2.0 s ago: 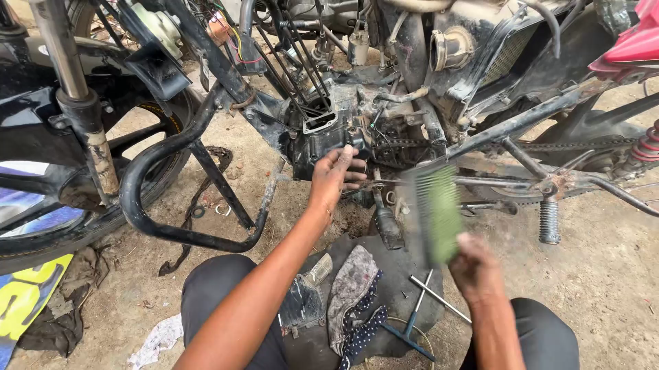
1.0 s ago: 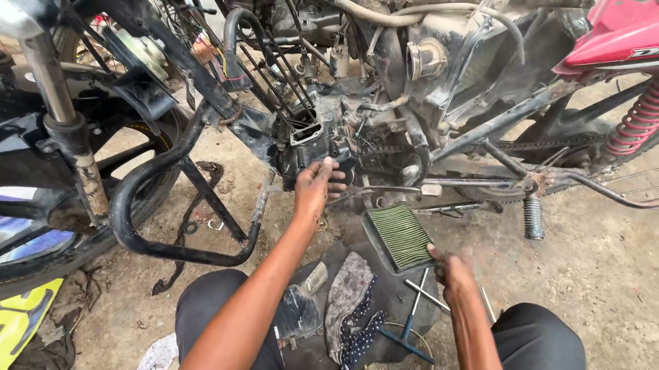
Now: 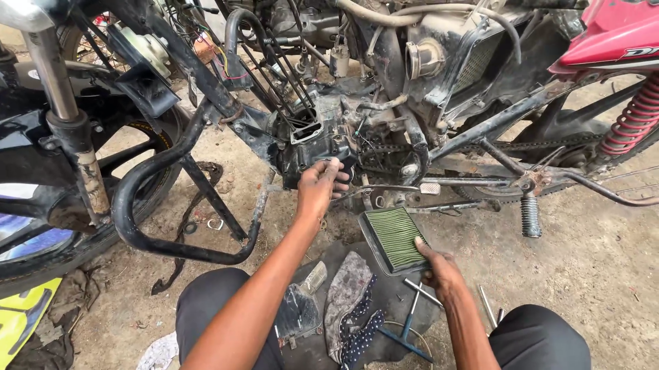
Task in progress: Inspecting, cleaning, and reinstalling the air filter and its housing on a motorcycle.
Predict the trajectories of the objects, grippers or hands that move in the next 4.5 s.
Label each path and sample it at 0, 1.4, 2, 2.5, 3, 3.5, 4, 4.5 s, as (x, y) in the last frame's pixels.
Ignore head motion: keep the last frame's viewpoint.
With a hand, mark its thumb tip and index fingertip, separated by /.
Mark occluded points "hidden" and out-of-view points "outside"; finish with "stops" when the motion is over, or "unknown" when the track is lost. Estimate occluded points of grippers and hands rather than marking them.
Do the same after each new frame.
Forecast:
green pleated air filter: (395, 238) (392, 234) (477, 195) (401, 249) (455, 218) (442, 217) (400, 229) (400, 215)
left hand: (335, 161)/(342, 168) (340, 160)/(346, 166) (345, 161)/(349, 169) (341, 162)/(347, 170) (342, 163)/(348, 170) (346, 170)/(350, 177) (346, 171)/(350, 180) (361, 182)/(357, 187)
right hand: (417, 241)/(423, 254) (419, 234)/(415, 247) (484, 219)/(459, 206) (427, 250)/(434, 254) (474, 229)/(454, 234) (462, 222)/(437, 225) (432, 232)/(423, 238) (430, 231)/(425, 235)

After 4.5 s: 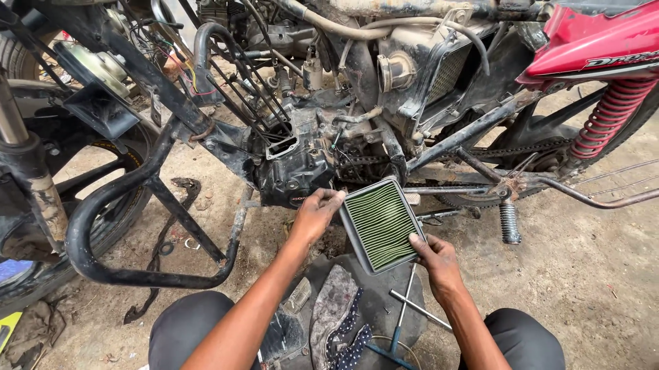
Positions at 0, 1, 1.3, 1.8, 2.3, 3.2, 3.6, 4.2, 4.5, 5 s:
green pleated air filter: (382, 224) (369, 244) (376, 232) (395, 229) (391, 227) (400, 230) (396, 228) (387, 227) (391, 235) (383, 228)
left hand: (342, 193)/(339, 198) (359, 220)/(351, 208) (362, 228)/(359, 204) (340, 219)/(359, 170) (384, 237)/(343, 183) (365, 229)/(358, 183) (364, 226)/(349, 184) (394, 239)/(343, 187) (361, 218)/(340, 185) (378, 225)/(332, 182)
right hand: (411, 239)/(408, 243) (403, 243)/(402, 256) (427, 229)/(400, 240) (412, 252)/(420, 222) (398, 254)/(411, 224) (404, 254)/(413, 230) (401, 261)/(411, 227) (388, 266)/(406, 217) (399, 268)/(407, 231) (390, 270)/(411, 221)

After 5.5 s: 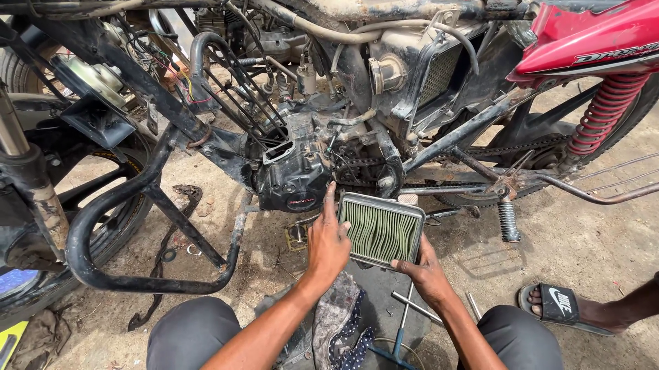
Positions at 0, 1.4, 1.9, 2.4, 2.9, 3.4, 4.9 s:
green pleated air filter: (380, 231) (374, 253) (396, 233) (375, 254) (423, 228) (376, 251) (372, 258)
left hand: (339, 229)/(329, 180) (323, 189)/(318, 162) (289, 160)/(328, 160) (320, 190)/(317, 185) (316, 190)/(313, 187) (330, 202)/(324, 199) (368, 252)/(341, 217)
right hand: (390, 268)/(405, 224) (416, 241)/(417, 243) (419, 242)/(406, 237) (411, 247)/(412, 245) (435, 236)/(420, 235) (400, 244)/(404, 262) (388, 254)/(388, 255)

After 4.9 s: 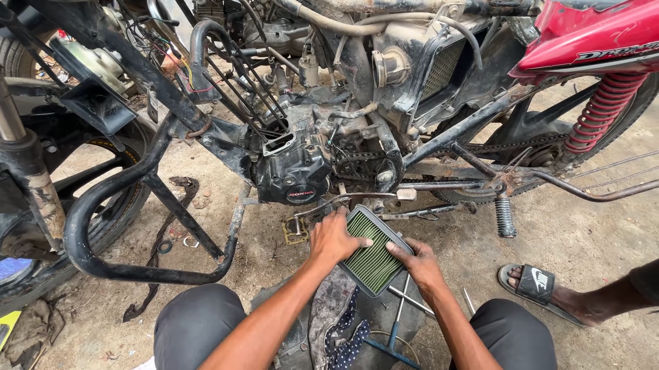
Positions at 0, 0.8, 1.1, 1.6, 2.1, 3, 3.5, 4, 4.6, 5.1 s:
green pleated air filter: (373, 250) (444, 209) (404, 216) (375, 240) (371, 246) (363, 243) (377, 241) (379, 239) (381, 246) (381, 246)
left hand: (369, 243)/(343, 209) (335, 172)/(344, 175) (316, 166)/(320, 173) (318, 176)/(318, 185) (323, 179)/(321, 187) (371, 240)/(330, 187) (385, 258)/(350, 178) (377, 239)/(346, 182) (371, 237)/(348, 181) (369, 230)/(349, 182)
right hand: (389, 246)/(389, 247) (452, 216)/(433, 212) (416, 227)/(403, 231) (402, 237)/(402, 239) (404, 232)/(408, 227) (387, 243)/(391, 227) (403, 229)/(396, 219) (406, 233)/(400, 215) (403, 235)/(398, 221) (404, 234)/(399, 220)

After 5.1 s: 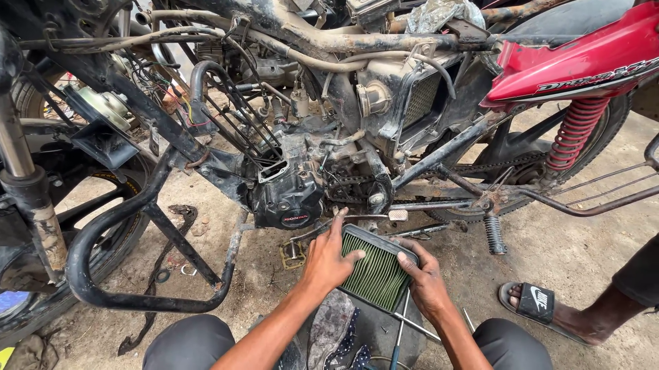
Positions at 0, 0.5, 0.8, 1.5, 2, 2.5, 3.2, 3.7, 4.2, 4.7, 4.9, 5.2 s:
green pleated air filter: (375, 268) (373, 267) (373, 268) (379, 249) (389, 258) (377, 270) (378, 238) (369, 242) (369, 251) (353, 269) (363, 277) (411, 215)
left hand: (362, 253)/(341, 207) (363, 254)/(339, 202) (360, 252)/(342, 205) (316, 203)/(308, 194) (313, 205)/(308, 205) (317, 214)/(312, 221) (350, 245)/(346, 206) (318, 207)/(313, 200) (312, 204)/(312, 200) (347, 260)/(352, 213) (363, 248)/(360, 204) (302, 187)/(296, 177)
right hand: (397, 255)/(392, 242) (395, 257)/(391, 245) (394, 257)/(390, 245) (419, 242)/(407, 246) (403, 251)/(400, 253) (397, 256)/(406, 256) (403, 250)/(402, 239) (408, 259)/(389, 257) (398, 246)/(404, 228) (375, 277)/(383, 231) (371, 269)/(370, 240) (427, 223)/(425, 219)

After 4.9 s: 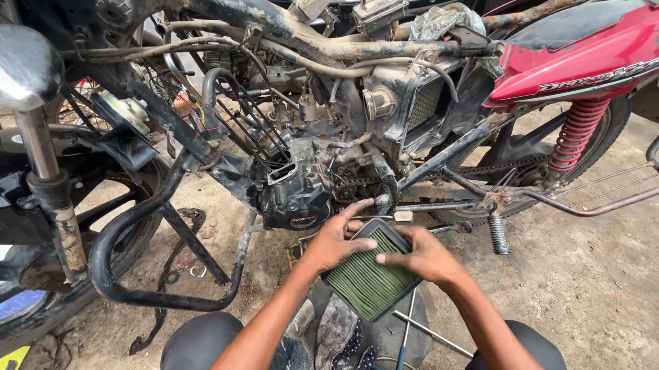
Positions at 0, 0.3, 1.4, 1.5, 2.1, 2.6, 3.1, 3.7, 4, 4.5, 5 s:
green pleated air filter: (372, 270) (418, 211) (398, 250) (399, 241) (395, 254) (398, 256) (401, 242) (418, 211) (416, 204) (418, 211) (405, 233)
left hand: (372, 242)/(369, 200) (313, 183)/(306, 174) (319, 202)/(315, 197) (319, 202)/(315, 196) (321, 210)/(318, 204) (320, 215)/(316, 209) (319, 211)/(314, 205) (316, 202)/(312, 196) (315, 201)/(311, 196) (321, 208)/(317, 201) (322, 214)/(319, 207)
right hand: (380, 263)/(379, 235) (435, 219)/(433, 216) (408, 232)/(417, 232) (407, 235)/(417, 237) (404, 234)/(412, 238) (408, 242)/(431, 230) (410, 237)/(415, 228) (425, 221)/(419, 217) (435, 205)/(423, 208) (428, 214)/(416, 215) (416, 230)/(417, 228)

